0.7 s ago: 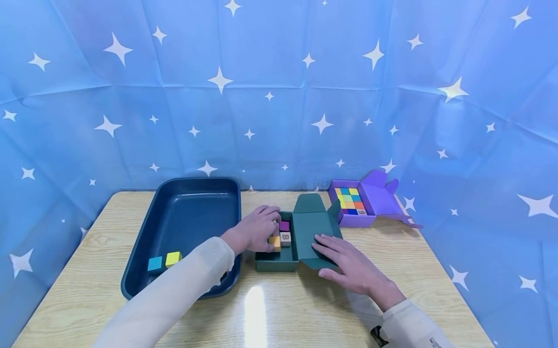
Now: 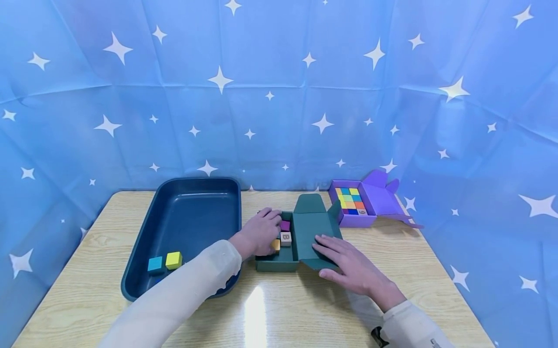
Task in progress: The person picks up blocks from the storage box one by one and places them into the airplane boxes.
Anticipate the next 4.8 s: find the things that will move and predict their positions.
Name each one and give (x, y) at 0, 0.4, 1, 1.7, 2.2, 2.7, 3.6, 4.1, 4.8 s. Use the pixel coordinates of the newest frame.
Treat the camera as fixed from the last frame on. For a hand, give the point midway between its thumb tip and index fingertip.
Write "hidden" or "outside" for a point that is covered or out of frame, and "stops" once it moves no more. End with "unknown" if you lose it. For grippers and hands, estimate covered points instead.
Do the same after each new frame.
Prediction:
yellow block: (173, 260) (173, 260) (173, 260) (173, 260) (174, 260) (174, 260) (208, 229) (252, 221) (285, 240)
left hand: (283, 242) (282, 241) (227, 220) (182, 244) (178, 263) (180, 263) (215, 230) (259, 221) (291, 240)

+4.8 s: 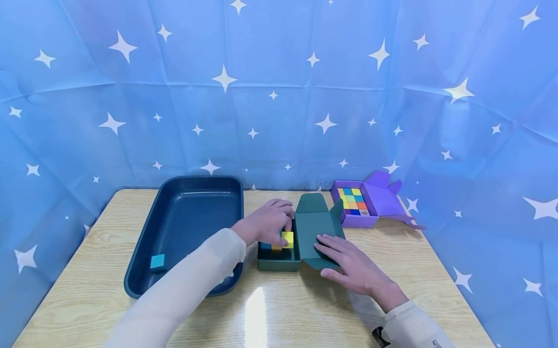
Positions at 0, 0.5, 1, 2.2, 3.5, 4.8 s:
teal block: (157, 262) (157, 262) (157, 262) (157, 262) (160, 261) (182, 235)
left hand: (293, 240) (294, 247) (293, 246) (217, 225) (167, 263) (190, 239)

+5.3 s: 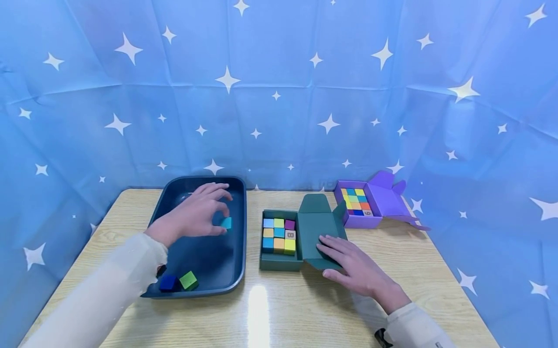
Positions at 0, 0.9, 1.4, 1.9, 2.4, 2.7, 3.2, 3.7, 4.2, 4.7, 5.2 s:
teal block: (226, 224) (270, 242) (269, 248) (270, 250) (271, 251) stops
light green block: (188, 280) (188, 280) (188, 280) (188, 280) (188, 280) (188, 280) (188, 280) (188, 280) (188, 280) (190, 279) (192, 266)
left hand: (233, 227) (279, 243) (277, 252) (273, 250) (275, 249) (268, 232) (227, 230) (194, 256) (193, 276) (197, 279) (198, 268)

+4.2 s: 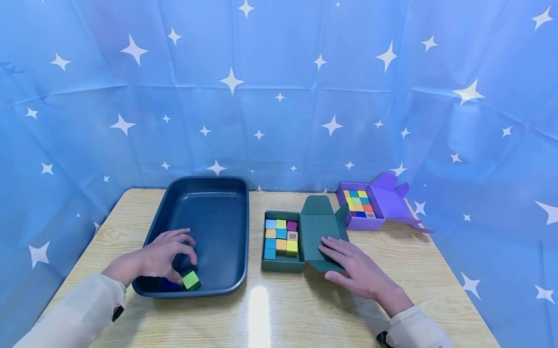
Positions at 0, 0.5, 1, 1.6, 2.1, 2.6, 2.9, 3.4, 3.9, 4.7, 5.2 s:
light green block: (191, 280) (194, 279) (196, 266) (196, 262) (194, 241) (234, 230) (264, 232) (280, 245) (282, 250) stops
left hand: (196, 276) (199, 279) (201, 268) (200, 265) (199, 244) (239, 232) (270, 232) (285, 245) (287, 254) (283, 253) (250, 237)

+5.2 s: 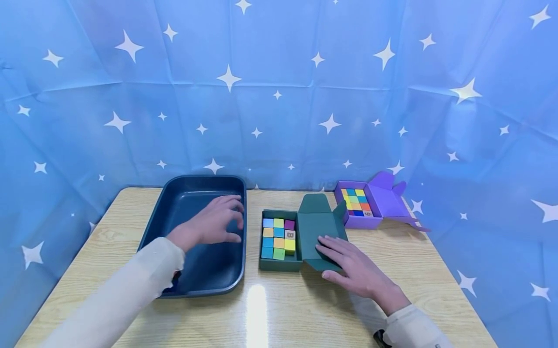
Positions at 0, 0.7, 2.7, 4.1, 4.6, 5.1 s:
dark blue block: (167, 283) (167, 283) (170, 277) (176, 245) (218, 230) (278, 235)
left hand: (247, 236) (190, 249) (173, 278) (181, 247) (224, 230) (284, 234)

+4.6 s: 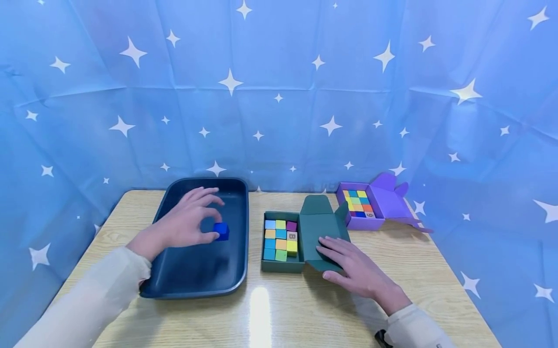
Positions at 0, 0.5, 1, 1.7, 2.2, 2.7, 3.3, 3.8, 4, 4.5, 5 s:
dark blue block: (221, 231) (280, 236) (294, 251) (294, 253) (294, 255) (293, 255) (293, 255) hidden hidden hidden hidden
left hand: (226, 232) (286, 235) (299, 251) (297, 255) (293, 255) (279, 233) (231, 225) (198, 224) (187, 221) (171, 221) (167, 227)

